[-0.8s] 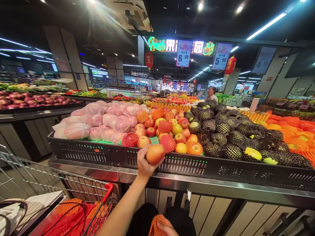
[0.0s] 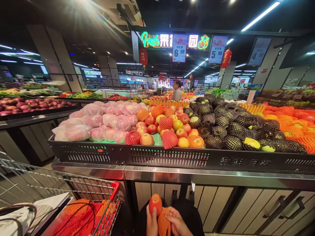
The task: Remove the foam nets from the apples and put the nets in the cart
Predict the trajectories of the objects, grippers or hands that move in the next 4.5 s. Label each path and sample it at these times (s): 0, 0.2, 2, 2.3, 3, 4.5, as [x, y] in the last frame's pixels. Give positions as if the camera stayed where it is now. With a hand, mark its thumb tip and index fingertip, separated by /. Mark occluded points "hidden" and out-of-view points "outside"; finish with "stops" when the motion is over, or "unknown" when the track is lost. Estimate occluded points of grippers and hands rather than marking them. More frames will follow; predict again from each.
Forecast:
red-yellow apple: [153, 193] [152, 201] [162, 224] [165, 220] [166, 205] [161, 208]
orange foam net: [164, 222] [164, 221] [172, 223] [166, 219] [167, 204] [162, 208]

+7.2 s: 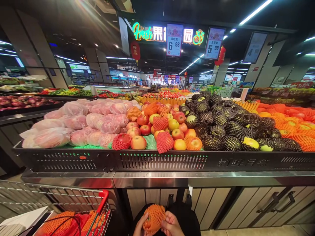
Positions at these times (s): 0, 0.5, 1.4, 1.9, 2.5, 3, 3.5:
red-yellow apple: [154, 219] [156, 208] [145, 134] stops
orange foam net: [154, 218] [157, 208] [145, 134] stops
orange foam net: hidden hidden hidden hidden [72, 219] [159, 218] [155, 226]
left hand: [148, 211]/[155, 211] [155, 207]/[156, 199] [147, 147]/[132, 129] [84, 221]/[78, 225] [79, 219]/[71, 222] [160, 221]/[157, 218] [148, 216]/[148, 222]
right hand: [161, 221]/[161, 217] [172, 207]/[164, 218] [173, 204]/[163, 215] [173, 203]/[162, 213] [171, 204]/[161, 215] [162, 219]/[157, 216] [164, 223]/[160, 219]

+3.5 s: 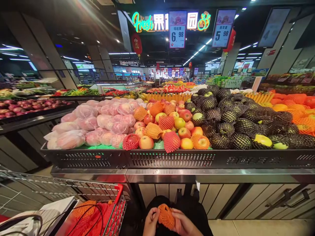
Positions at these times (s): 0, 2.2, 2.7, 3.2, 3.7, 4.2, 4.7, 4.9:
red-yellow apple: [146, 142] [146, 145] [162, 211] [170, 215] [174, 221] [175, 216] [171, 214] [172, 216]
orange foam net: [166, 216] hidden [176, 218] outside [175, 221] [176, 215] [171, 214] [172, 216]
left hand: [159, 208]/[159, 213] [153, 147]/[141, 138] [167, 212]/[157, 203] [169, 220]/[167, 206] [169, 228]/[168, 209] [173, 229]/[171, 212] [162, 210]/[163, 215] [164, 213]/[162, 221]

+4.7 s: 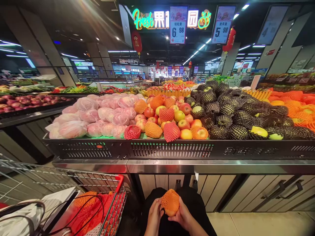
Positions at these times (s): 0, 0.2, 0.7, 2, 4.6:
red-yellow apple: [170, 203] [172, 205] [173, 206] [169, 207] [155, 115]
orange foam net: [170, 203] [171, 205] [173, 206] [169, 207] [155, 115]
left hand: [162, 198]/[163, 203] [164, 201]/[162, 209] [163, 198]/[175, 206] [161, 205]/[166, 200] [152, 115]/[142, 110]
right hand: [176, 192]/[166, 200] [176, 192]/[167, 197] [179, 193]/[173, 197] [176, 199]/[175, 202] [159, 222]/[167, 221]

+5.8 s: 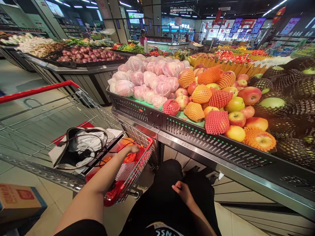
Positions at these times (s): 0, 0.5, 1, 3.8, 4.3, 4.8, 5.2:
red foam net: [140, 153] [141, 150] [168, 167] [179, 185] [184, 185] [191, 184] [197, 183]
red-yellow apple: [183, 102] [183, 102] [183, 102] hidden [182, 95] [170, 159] [170, 172]
right hand: [172, 185]/[178, 191] [173, 186]/[177, 191] [179, 183]/[177, 184] [186, 188]/[183, 180] unknown

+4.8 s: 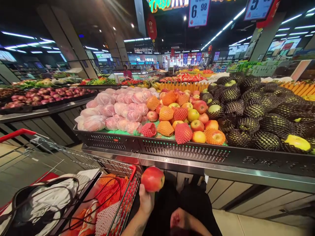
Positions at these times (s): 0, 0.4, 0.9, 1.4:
red foam net: [180, 198] [184, 194] [182, 192] [171, 216]
red-yellow apple: [153, 179] [154, 194] [153, 194] [155, 191]
left hand: [140, 179]/[153, 170] [148, 199]/[161, 186] [142, 196]/[163, 190] [145, 189]/[160, 183]

